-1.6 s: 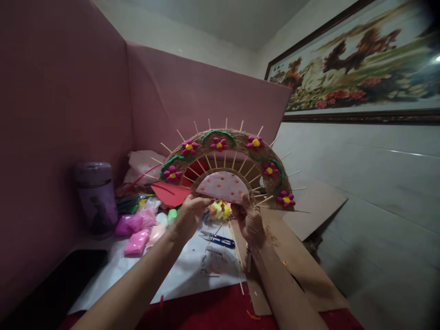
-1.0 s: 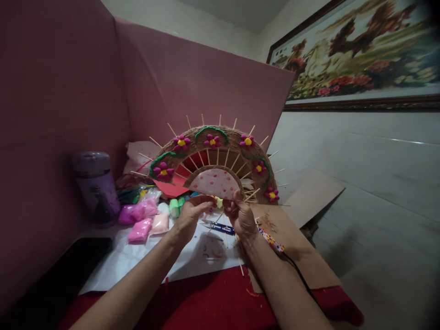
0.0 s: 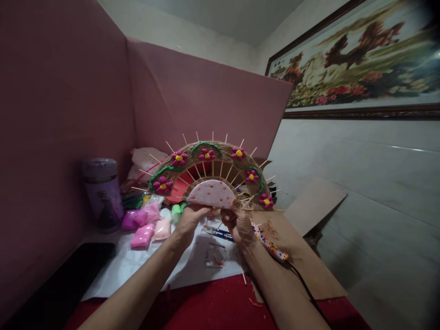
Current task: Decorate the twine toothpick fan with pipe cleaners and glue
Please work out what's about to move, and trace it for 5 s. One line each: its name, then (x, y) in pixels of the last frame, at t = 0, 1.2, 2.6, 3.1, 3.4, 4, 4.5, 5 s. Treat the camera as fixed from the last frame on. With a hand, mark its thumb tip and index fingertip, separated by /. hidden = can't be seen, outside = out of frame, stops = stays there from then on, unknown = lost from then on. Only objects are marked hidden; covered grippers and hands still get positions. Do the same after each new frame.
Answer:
twine toothpick fan with flowers: (210, 176) (233, 169) (212, 180) (194, 176) (191, 177) (196, 187) (202, 204) (202, 209)
blue thread snips: (219, 234) (219, 234) (219, 234) (219, 234) (216, 241) (241, 236) (233, 264) (212, 275)
wooden toothpick: hidden (221, 225) hidden (222, 215) (229, 220) (244, 229) (240, 254) (227, 264)
left hand: (214, 209)/(214, 203) (207, 213)/(202, 199) (208, 211)/(204, 207) (193, 196)/(191, 194) (189, 195)/(188, 196) (194, 202)/(193, 200) (202, 216)/(201, 217) (199, 227)/(198, 225)
right hand: (229, 201)/(228, 205) (251, 192)/(244, 194) (233, 201)/(229, 202) (213, 230)/(213, 227) (230, 243)/(225, 240) (249, 235)/(251, 240) (242, 267)/(247, 273) (231, 264)/(229, 269)

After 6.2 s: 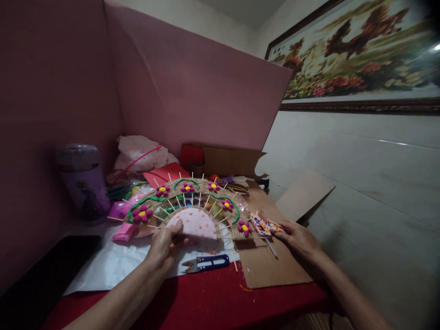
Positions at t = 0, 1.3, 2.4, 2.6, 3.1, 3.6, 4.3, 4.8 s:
twine toothpick fan with flowers: (189, 207) (193, 213) (183, 210) (183, 211) (181, 213) (176, 213) (175, 213) (176, 217)
wooden toothpick: hidden hidden hidden hidden (249, 187) (245, 194) (240, 185) (245, 191)
left hand: (183, 223)/(184, 222) (186, 236)/(182, 237) (177, 231)/(177, 231) (179, 233)/(178, 231) (177, 239)/(177, 235) (171, 240)/(171, 234) (169, 242)/(169, 234) (171, 246)/(171, 242)
right hand: (275, 230)/(273, 228) (233, 191)/(238, 195) (237, 206)/(241, 206) (236, 202)/(241, 205) (247, 190)/(246, 196) (247, 197)/(244, 200) (239, 184)/(239, 195) (246, 193)/(243, 200)

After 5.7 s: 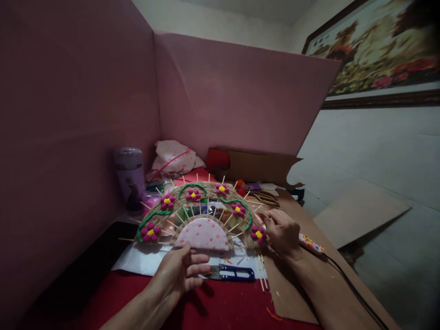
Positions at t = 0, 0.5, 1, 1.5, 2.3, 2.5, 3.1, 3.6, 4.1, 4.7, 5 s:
twine toothpick fan with flowers: (199, 215) (199, 215) (205, 208) (208, 206) (210, 208) (210, 210) (208, 215) stops
floral patterned glue gun: (308, 244) (308, 244) (308, 244) (308, 244) (308, 244) (308, 244) (295, 232) (303, 236) stops
wooden toothpick: (260, 215) (260, 219) (254, 216) (256, 212) (257, 212) (271, 205) (302, 211) (245, 209) (236, 226) (240, 228) (283, 211)
left hand: (195, 244)/(201, 248) (198, 243)/(207, 255) (203, 233)/(211, 238) (206, 228)/(212, 232) (206, 224)/(217, 244) (216, 230)/(223, 252) (227, 248)/(225, 253) (237, 225)/(234, 232) (229, 229)/(229, 236) (222, 239)/(230, 236) (224, 236)/(230, 237)
right hand: (260, 213)/(262, 221) (256, 218)/(257, 224) (255, 217)/(255, 224) (259, 214)/(259, 222) (260, 215)/(259, 221) (271, 207)/(269, 212) (298, 215)/(301, 223) (253, 213)/(248, 212) (249, 224)/(242, 223) (253, 224)/(252, 224) (283, 210)/(278, 209)

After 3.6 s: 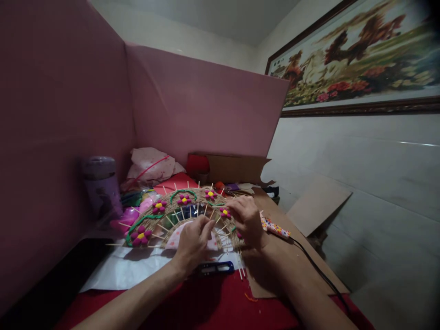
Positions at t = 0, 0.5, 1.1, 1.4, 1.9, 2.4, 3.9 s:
wooden toothpick: (221, 208) (215, 225) (218, 227) (254, 206) (228, 237) (225, 243) (233, 208)
left hand: (215, 223)/(212, 231) (207, 228)/(208, 236) (203, 240)/(210, 236) (204, 237)/(210, 236) (204, 232)/(202, 245) (216, 246)/(217, 248) (217, 240)/(217, 247)
right hand: (228, 210)/(225, 210) (226, 222)/(220, 221) (230, 221)/(229, 221) (254, 205)/(250, 204) (232, 233)/(233, 236) (230, 240)/(231, 242) (237, 216)/(237, 218)

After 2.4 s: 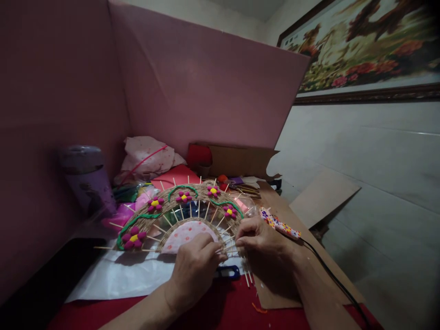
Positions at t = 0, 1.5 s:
wooden toothpick: (230, 247) (239, 207)
right hand: (236, 243)/(237, 245) (243, 216)/(244, 218)

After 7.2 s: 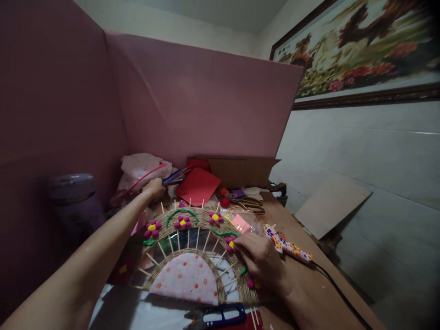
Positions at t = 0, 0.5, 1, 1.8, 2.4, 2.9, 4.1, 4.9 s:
bundle of colorful pipe cleaners: (167, 181) (167, 165) (164, 175) (157, 198) stops
left hand: (164, 193)/(165, 188) (168, 178)/(170, 174) unknown
right hand: (238, 247)/(234, 249) (239, 247)/(234, 248) (243, 238)/(239, 239) (258, 227)/(255, 235) (254, 228)/(253, 236) (254, 229)/(253, 237) (251, 232)/(251, 237) (258, 227)/(257, 230)

